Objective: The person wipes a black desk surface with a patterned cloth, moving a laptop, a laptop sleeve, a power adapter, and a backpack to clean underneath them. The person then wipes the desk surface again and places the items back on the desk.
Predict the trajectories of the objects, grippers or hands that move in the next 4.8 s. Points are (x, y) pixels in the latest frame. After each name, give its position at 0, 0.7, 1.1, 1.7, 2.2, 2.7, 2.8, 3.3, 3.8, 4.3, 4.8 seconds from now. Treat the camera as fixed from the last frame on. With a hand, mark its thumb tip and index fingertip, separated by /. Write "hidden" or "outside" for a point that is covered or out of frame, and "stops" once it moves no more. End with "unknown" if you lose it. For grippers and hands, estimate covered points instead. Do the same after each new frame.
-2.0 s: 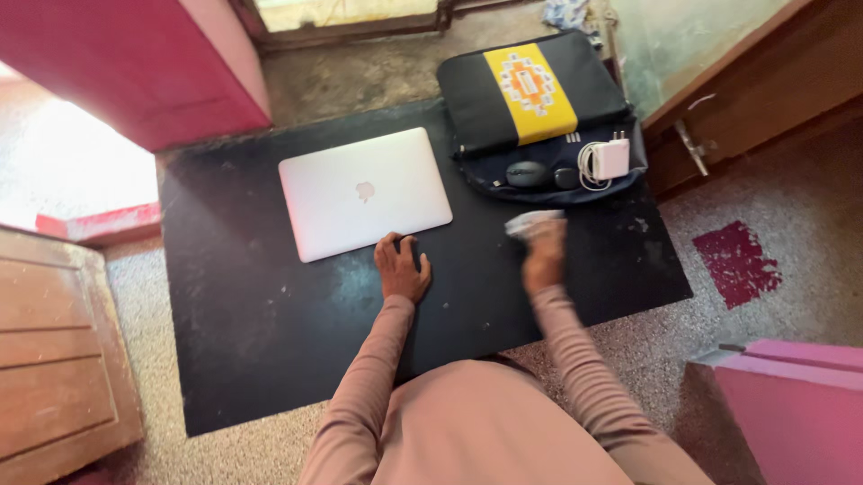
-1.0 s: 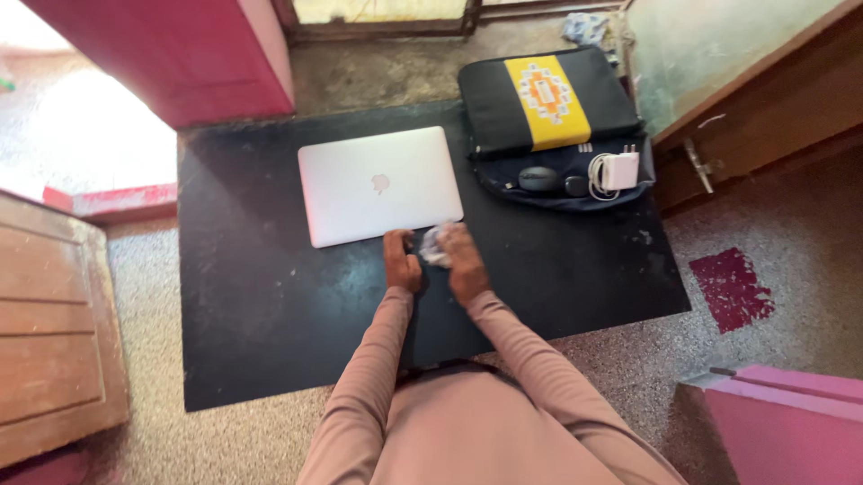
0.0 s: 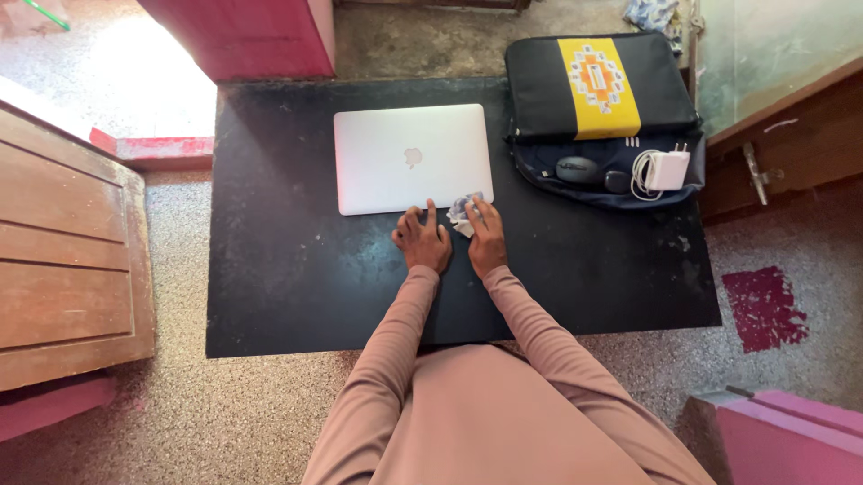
blue and white patterned cloth: (465, 214) (397, 207) (485, 173) (479, 135) (458, 113) (496, 219) (499, 246) (595, 253) (577, 253) (611, 244) (591, 239)
left hand: (441, 228)/(427, 201) (398, 226)/(367, 206) (411, 232)/(382, 205) (420, 232)/(395, 205) (421, 231)/(396, 204) (419, 230)/(398, 204) (425, 233)/(410, 206) (540, 306)/(541, 238) (563, 259)/(558, 189) (510, 203)/(521, 186) (503, 213)/(511, 199)
right hand: (479, 228)/(467, 203) (403, 222)/(390, 202) (487, 184)/(483, 164) (472, 143)/(469, 123) (452, 121)/(445, 104) (506, 230)/(495, 208) (512, 243)/(496, 228) (603, 258)/(596, 249) (602, 256)/(593, 235) (588, 253)/(602, 232) (575, 261)/(569, 233)

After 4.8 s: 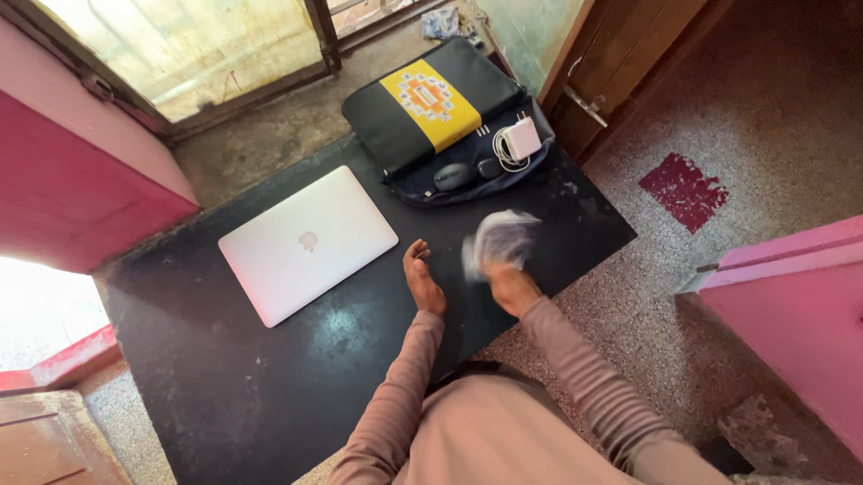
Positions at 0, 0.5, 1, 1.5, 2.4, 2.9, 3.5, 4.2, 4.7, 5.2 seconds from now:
blue and white patterned cloth: (499, 242) (467, 275) (501, 248) (504, 260) (499, 278) (505, 263) (445, 281) (399, 272) (345, 252) (353, 198)
left hand: (418, 261)/(421, 243) (412, 255)/(414, 237) (492, 269)/(492, 231) (458, 277)/(464, 265) (482, 250)/(476, 237) (496, 272)/(475, 254) (427, 281)/(419, 268) (396, 288)/(397, 292) (315, 296)/(271, 301) (314, 296)/(269, 299)
right hand: (498, 268)/(480, 247) (512, 287)/(494, 276) (508, 232)/(507, 225) (554, 224)/(546, 217) (492, 279)/(512, 243) (521, 267)/(531, 239) (457, 281)/(457, 268) (404, 281)/(400, 263) (359, 276)/(346, 262) (372, 210)/(355, 197)

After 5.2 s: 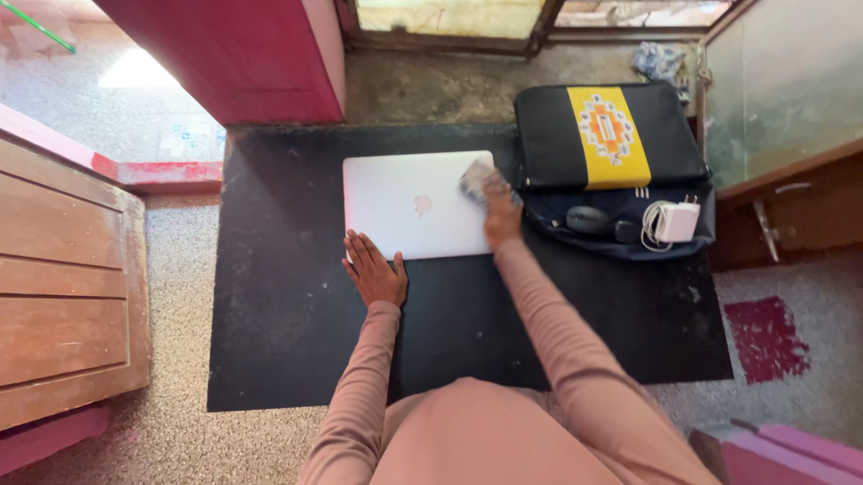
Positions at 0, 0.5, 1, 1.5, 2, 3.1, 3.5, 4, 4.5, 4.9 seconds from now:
blue and white patterned cloth: (480, 182) (529, 266) (468, 219) (507, 180) (354, 168) (299, 260) (412, 290) (492, 300) (541, 281) (701, 310)
left hand: (399, 254)/(360, 234) (423, 230)/(372, 211) (484, 231)/(473, 225) (500, 197)/(509, 168) (372, 190)/(354, 167) (324, 276)/(298, 255) (428, 315)/(405, 287) (465, 327)/(448, 286) (427, 320)/(405, 292) (427, 317)/(403, 292)
right hand: (491, 204)/(483, 182) (541, 273)/(537, 259) (521, 261)/(522, 233) (504, 271)/(511, 250) (501, 271)/(508, 251) (509, 281)/(510, 265) (461, 318)/(467, 294) (465, 323)/(468, 293) (514, 297)/(525, 267) (673, 308)/(693, 285)

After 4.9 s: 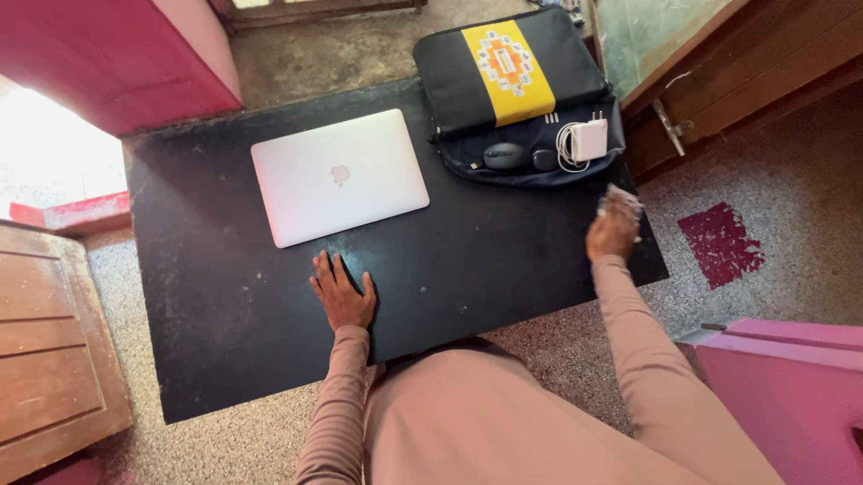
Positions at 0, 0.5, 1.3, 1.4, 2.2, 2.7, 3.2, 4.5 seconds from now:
blue and white patterned cloth: (620, 209) (470, 241) (651, 214) (653, 212) (373, 309) (349, 306) (155, 365) (229, 255)
left hand: (365, 274)/(336, 256) (367, 269)/(337, 250) (367, 267)/(335, 247) (366, 268)/(336, 248) (432, 304)/(407, 273) (397, 312)/(362, 279) (184, 344)/(148, 336) (259, 237)/(212, 230)
right hand: (596, 214)/(610, 188) (480, 262)/(472, 238) (646, 220)/(656, 193) (644, 220)/(653, 195) (443, 273)/(443, 249) (451, 266)/(463, 241) (450, 268)/(465, 245) (456, 272)/(468, 252)

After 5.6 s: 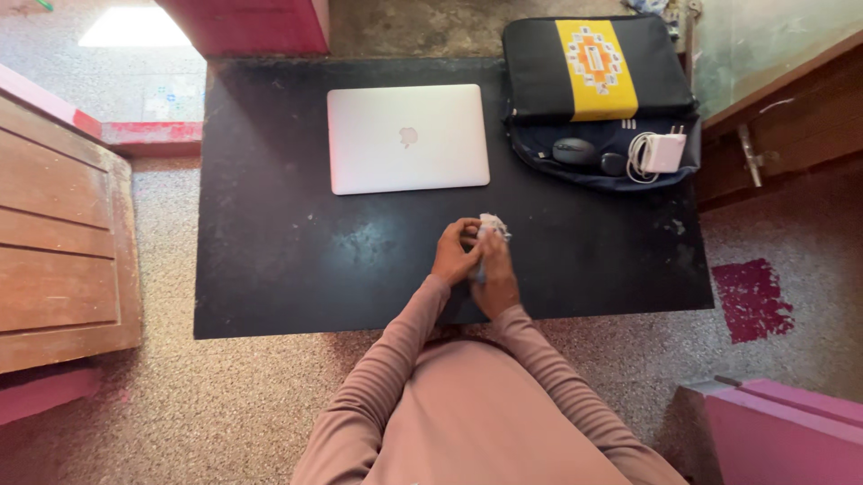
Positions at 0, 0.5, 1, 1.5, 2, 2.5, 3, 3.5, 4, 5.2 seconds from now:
blue and white patterned cloth: (488, 240) (563, 219) (327, 216) (532, 277) (447, 269) (347, 293) (577, 231) (348, 213) (329, 295) (281, 225)
left hand: (476, 242)/(474, 226) (375, 261)/(357, 247) (334, 283)/(306, 266) (350, 295)/(321, 272) (338, 304)/(319, 281) (340, 310)/(321, 294) (361, 304)/(350, 293) (327, 309)/(316, 298) (316, 304)/(309, 288) (323, 243)/(301, 215)
right hand: (477, 271)/(486, 237) (527, 227)/(553, 203) (323, 241)/(320, 213) (533, 283)/(536, 255) (423, 296)/(439, 265) (375, 273)/(346, 271) (544, 232)/(561, 210) (333, 247)/(329, 216) (343, 273)/(333, 273) (497, 254)/(503, 242)

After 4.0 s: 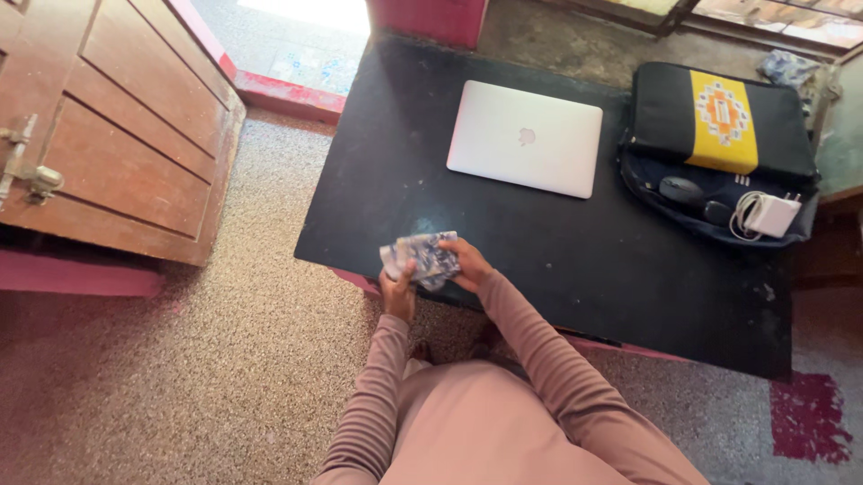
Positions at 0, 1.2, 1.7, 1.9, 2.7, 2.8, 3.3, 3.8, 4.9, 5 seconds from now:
blue and white patterned cloth: (422, 257) (397, 186) (287, 204) (371, 212) (435, 249) (398, 245) (266, 230) (511, 267) (701, 321) (737, 334)
left hand: (412, 261)/(405, 247) (427, 212)/(415, 183) (292, 207)/(287, 203) (380, 230)/(372, 211) (467, 265)/(459, 232) (431, 254)/(419, 225) (276, 234)/(263, 225) (515, 286)/(515, 251) (464, 240)/(443, 208) (465, 238)/(444, 207)
right hand: (441, 241)/(431, 240) (585, 267)/(593, 257) (653, 253)/(627, 237) (621, 260)/(606, 245) (561, 264)/(571, 247) (562, 265)/(571, 247) (565, 264)/(574, 248) (501, 280)/(510, 252) (684, 314)/(724, 303) (720, 325)/(748, 318)

